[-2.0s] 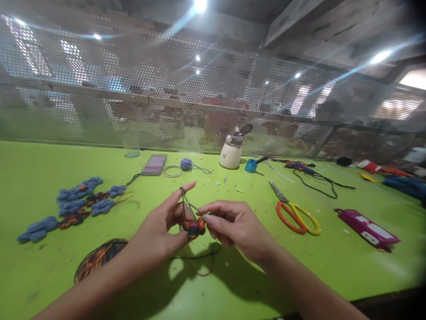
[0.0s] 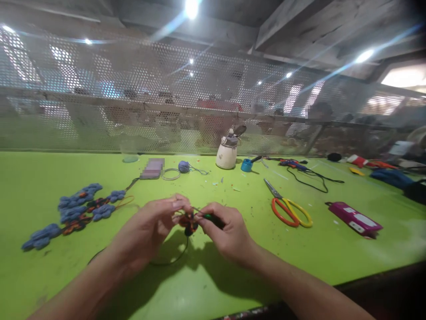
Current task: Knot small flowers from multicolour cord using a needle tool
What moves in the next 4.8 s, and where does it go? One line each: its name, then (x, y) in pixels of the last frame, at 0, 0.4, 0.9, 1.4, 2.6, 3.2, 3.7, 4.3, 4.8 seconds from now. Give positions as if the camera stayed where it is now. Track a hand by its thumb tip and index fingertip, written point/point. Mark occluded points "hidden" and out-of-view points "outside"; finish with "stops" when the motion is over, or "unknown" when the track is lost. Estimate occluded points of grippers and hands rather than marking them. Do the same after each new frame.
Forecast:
multicolour crocheted flower: (190, 225) (187, 215) (183, 219) (185, 214) (180, 223) (180, 228) (183, 227) (189, 222) (191, 228)
green-handled crochet hook: (209, 217) (207, 217) (198, 221) (200, 223) (206, 217) (212, 222) (202, 216) (205, 202) (219, 184)
left hand: (185, 204)/(188, 215) (198, 221)/(197, 196) (196, 223)/(173, 176) (195, 217)/(183, 180) (189, 220)/(185, 185) (186, 226)/(192, 190) (194, 228)/(201, 204) (197, 220)/(188, 208) (199, 229)/(197, 205)
right hand: (198, 219)/(196, 223) (199, 222)/(193, 217) (198, 225)/(187, 220) (195, 212)/(193, 213) (210, 222)/(201, 222) (218, 224)/(211, 230) (204, 219)/(204, 224) (205, 205)/(205, 208) (220, 186)/(222, 191)

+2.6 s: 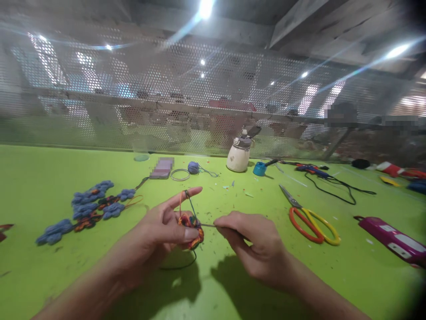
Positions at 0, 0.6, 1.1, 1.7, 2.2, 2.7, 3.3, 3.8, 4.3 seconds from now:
multicolour crocheted flower: (191, 231) (191, 238) (194, 236) (200, 230) (202, 237) (206, 253) (219, 272) (219, 264) (209, 240)
green-handled crochet hook: (220, 227) (228, 234) (217, 226) (219, 210) (236, 191) (237, 194) (230, 212) (228, 219) (234, 221)
left hand: (202, 230)/(196, 188) (199, 238)/(204, 194) (207, 239)/(214, 210) (209, 229)/(200, 214) (212, 240)/(209, 212) (210, 260)/(215, 234) (219, 275)/(226, 277) (220, 224)/(218, 226) (208, 207)/(209, 203)
right hand: (224, 233)/(214, 232) (234, 237)/(226, 243) (218, 229)/(217, 234) (218, 212)/(217, 215) (235, 192)/(236, 197) (228, 195)/(235, 203) (215, 210)/(227, 220) (217, 215)/(221, 226) (227, 218)/(228, 217)

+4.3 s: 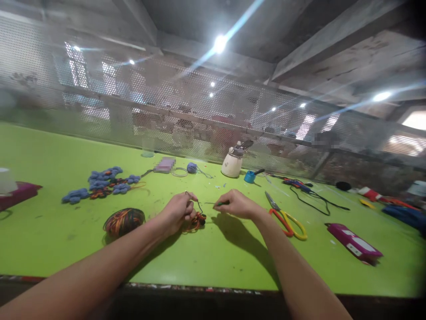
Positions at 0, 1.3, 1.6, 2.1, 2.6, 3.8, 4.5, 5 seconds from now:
multicolour crocheted flower: (198, 221) (197, 219) (192, 224) (200, 224) (201, 225) (197, 225) (196, 211) (169, 207)
green-handled crochet hook: (219, 204) hidden hidden hidden hidden (229, 210) stops
multicolour ball of cord: (124, 222) (124, 222) (124, 222) (124, 222) (124, 222) (204, 198) (213, 192) (247, 178)
left hand: (200, 194)/(202, 193) (207, 201)/(207, 194) (205, 207)/(204, 197) (211, 196)/(214, 197) (203, 201)/(203, 200) (198, 208)/(204, 187) (206, 215)/(208, 219) (169, 211)/(182, 215)
right hand: (215, 206)/(216, 206) (200, 187)/(200, 185) (207, 182)/(206, 181) (205, 194)/(205, 197) (197, 197)/(195, 178) (192, 198)/(198, 193) (211, 183)/(210, 182) (247, 167)/(243, 167)

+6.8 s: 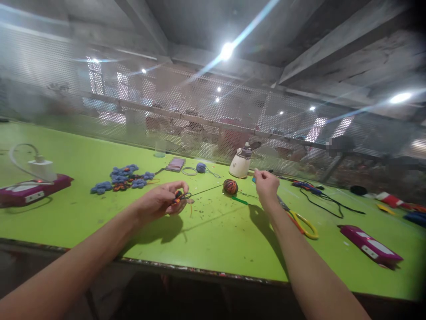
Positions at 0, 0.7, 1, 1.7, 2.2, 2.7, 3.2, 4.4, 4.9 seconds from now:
multicolour crocheted flower: (180, 197) (189, 212) (191, 214) (189, 210) (190, 209) (193, 212) (192, 221) (192, 202) (194, 201)
left hand: (180, 208)/(188, 195) (192, 210)/(188, 204) (194, 218)/(191, 209) (192, 214)/(192, 206) (192, 209)/(196, 205) (195, 213)/(195, 208) (194, 221)/(189, 215) (196, 198)/(192, 201) (194, 195)/(191, 199)
right hand: (256, 170)/(257, 169) (196, 199)/(196, 208) (195, 212)/(197, 214) (208, 198)/(209, 199) (195, 210)/(200, 217) (206, 211)/(207, 212) (203, 209)/(206, 212) (193, 203)/(197, 214) (197, 205)/(198, 208)

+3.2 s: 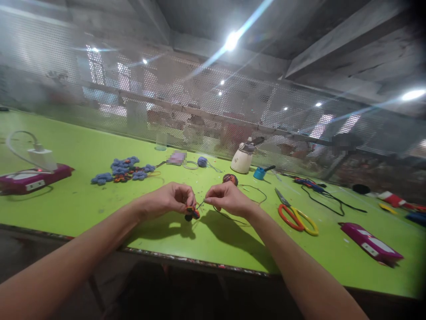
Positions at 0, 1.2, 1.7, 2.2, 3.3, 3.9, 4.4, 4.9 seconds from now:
multicolour crocheted flower: (192, 213) (193, 195) (194, 194) (197, 197) (197, 196) (198, 191) (201, 187) (199, 184)
left hand: (194, 213)/(189, 207) (197, 191)/(193, 194) (195, 188)/(191, 192) (199, 190)/(196, 197) (200, 200)/(200, 196) (202, 188)/(205, 191) (202, 184)/(204, 187) (201, 183)/(204, 186)
right hand: (204, 202)/(207, 205) (194, 196)/(198, 207) (197, 198)/(198, 201) (196, 193)/(199, 200) (200, 190)/(206, 200) (208, 181)/(211, 195) (207, 193)/(202, 183) (206, 188)/(207, 193)

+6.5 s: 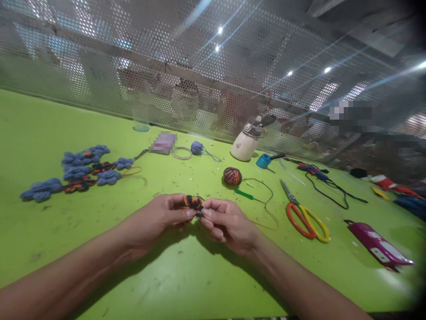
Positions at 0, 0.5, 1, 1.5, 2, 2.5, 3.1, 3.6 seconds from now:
multicolour crocheted flower: (194, 206) (195, 209) (197, 204) (195, 199) (198, 207) (198, 206) (198, 209) (200, 214)
left hand: (202, 213)/(204, 210) (202, 209)/(205, 210) (202, 207)/(204, 210) (199, 201)/(197, 208) (202, 209)/(204, 212) (203, 205)/(203, 212) (201, 210)/(199, 213) (203, 216)/(200, 216)
right hand: (202, 213)/(203, 213) (198, 217)/(201, 220) (208, 211)/(210, 212) (200, 206)/(200, 212) (209, 209)/(209, 215) (201, 206)/(205, 213) (204, 215)/(211, 216) (211, 225)/(214, 224)

